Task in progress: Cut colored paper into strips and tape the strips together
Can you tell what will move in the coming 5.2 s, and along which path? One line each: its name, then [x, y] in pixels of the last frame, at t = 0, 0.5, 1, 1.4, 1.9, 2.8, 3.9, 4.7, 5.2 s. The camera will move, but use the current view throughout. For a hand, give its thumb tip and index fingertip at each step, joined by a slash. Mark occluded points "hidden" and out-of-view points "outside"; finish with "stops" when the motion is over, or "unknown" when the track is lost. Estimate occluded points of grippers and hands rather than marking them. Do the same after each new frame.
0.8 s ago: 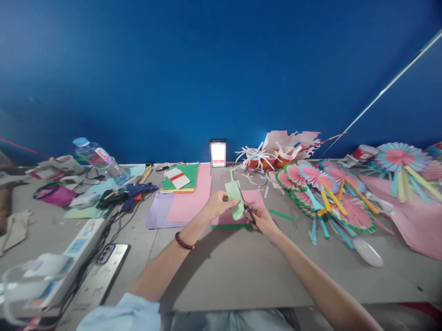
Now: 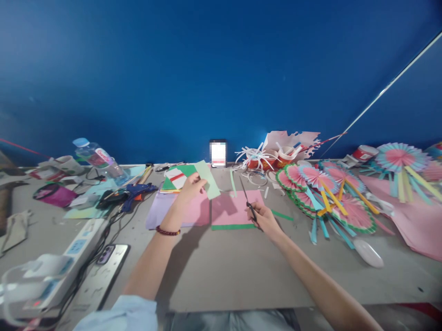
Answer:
black-handled scissors: [248, 204] [255, 199] [264, 196] [266, 196] stops
wide light green paper piece: [207, 179] [184, 186] stops
thin pale green paper sliver: [229, 194] [229, 194] [229, 194] [229, 194] [227, 191] [228, 195] [223, 196] [219, 192] [199, 180]
left hand: [208, 181]/[207, 181] [186, 187]/[184, 177] [185, 184]/[184, 176] [214, 191]/[219, 188] [217, 194]/[222, 192] [219, 196]/[221, 198] [192, 183]/[188, 177] [213, 194]/[217, 196] [196, 181]/[196, 184]
right hand: [245, 208]/[248, 213] [258, 203]/[256, 202] [266, 200]/[266, 199] stops

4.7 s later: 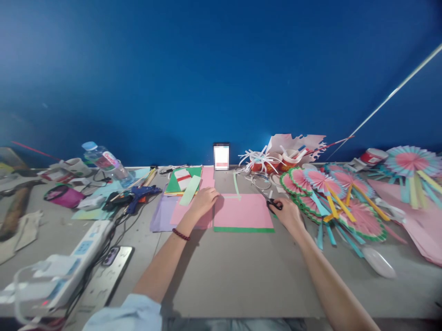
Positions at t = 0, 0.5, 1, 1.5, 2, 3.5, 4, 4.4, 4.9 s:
black-handled scissors: [271, 202] [272, 201] [271, 201] [281, 189] [268, 196] [242, 215] stops
wide light green paper piece: [190, 190] [190, 190] [190, 190] [193, 183] [192, 185] [217, 183] [221, 184] hidden hidden
thin pale green paper sliver: [222, 195] [202, 183] [217, 185] [219, 183] [219, 183] hidden hidden hidden hidden
left hand: [216, 197]/[220, 199] [199, 184]/[200, 186] [210, 188]/[214, 187] [194, 183]/[192, 177] [191, 193]/[187, 182] [230, 188]/[222, 188] stops
right hand: [271, 204]/[273, 205] [271, 204]/[273, 204] [270, 205]/[273, 204] [275, 195]/[279, 196] [265, 201]/[269, 200] [239, 220]/[237, 218] [239, 220]/[238, 218] [240, 220]/[240, 220] [239, 219]/[241, 221]

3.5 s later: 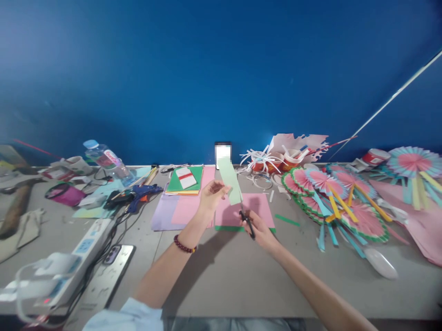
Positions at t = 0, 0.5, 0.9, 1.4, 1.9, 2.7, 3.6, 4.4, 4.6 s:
right hand: [241, 220]/[238, 217] [241, 220]/[240, 218] [242, 219]/[241, 220] [241, 219]/[243, 220] [240, 220]/[244, 221] [240, 220]/[244, 222] stops

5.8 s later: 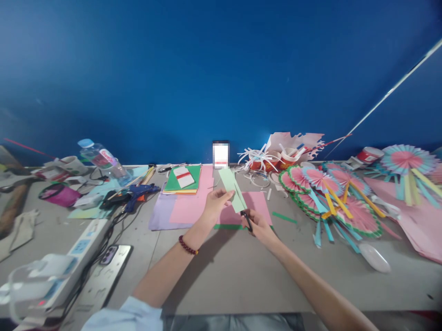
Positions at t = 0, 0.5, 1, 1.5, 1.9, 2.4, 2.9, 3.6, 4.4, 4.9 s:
wide light green paper piece: [233, 189] [232, 190] [232, 190] [231, 190] [229, 191] [232, 195] [232, 195] [232, 196] [232, 198] [233, 200]

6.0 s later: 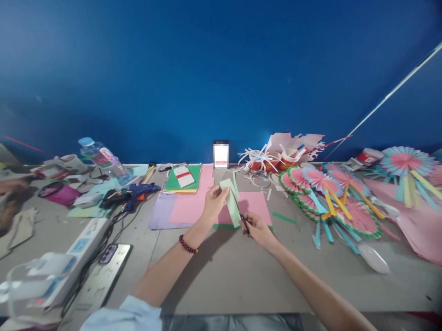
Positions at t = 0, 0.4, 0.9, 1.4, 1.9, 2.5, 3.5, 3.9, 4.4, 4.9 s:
black-handled scissors: [241, 216] [242, 215] [242, 214] [242, 215] [243, 215] [244, 214] [247, 208] [247, 208] [246, 211] [255, 203]
wide light green paper piece: [231, 202] [234, 205] [234, 205] [234, 205] [236, 207] [237, 208] [195, 189] [195, 198] stops
light green paper strip: hidden hidden hidden hidden hidden hidden [253, 211] [253, 211] [244, 210] [216, 183]
left hand: [232, 186]/[228, 195] [235, 189]/[231, 198] [235, 189]/[229, 199] [235, 190]/[230, 197] [236, 191]/[234, 198] [238, 193]/[234, 200] [199, 177]/[192, 179] [205, 185]/[203, 177] [243, 212]/[243, 219] [222, 187]/[226, 193]
right hand: [236, 221]/[245, 225] [237, 219]/[244, 224] [238, 219]/[245, 223] [237, 220]/[245, 222] [238, 219]/[245, 223] [238, 218]/[246, 221] [245, 211]/[247, 217] [244, 213]/[246, 217] [241, 217]/[245, 220] [256, 208]/[255, 207]

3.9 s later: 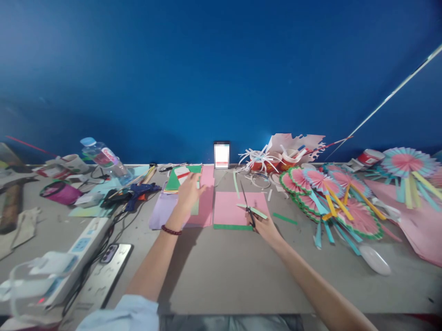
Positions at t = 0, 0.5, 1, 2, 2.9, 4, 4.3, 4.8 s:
black-handled scissors: [247, 209] [246, 211] [255, 203] [233, 182] stops
light green paper strip: [253, 211] [245, 210] [217, 184] [214, 180] [228, 192] [240, 192] [233, 193] [231, 192]
left hand: [206, 185]/[204, 177] [243, 212]/[243, 219] [223, 188]/[226, 193] [220, 188]/[223, 187] [232, 195]/[230, 196] [229, 194]/[230, 193] [229, 192]/[228, 189] [229, 192]/[225, 186]
right hand: [245, 213]/[246, 217] [242, 217]/[246, 220] [257, 208]/[256, 207] [238, 184]/[238, 183] [228, 185]/[230, 188] [246, 196]/[247, 192] [240, 193]/[240, 197] [240, 192]/[240, 196]

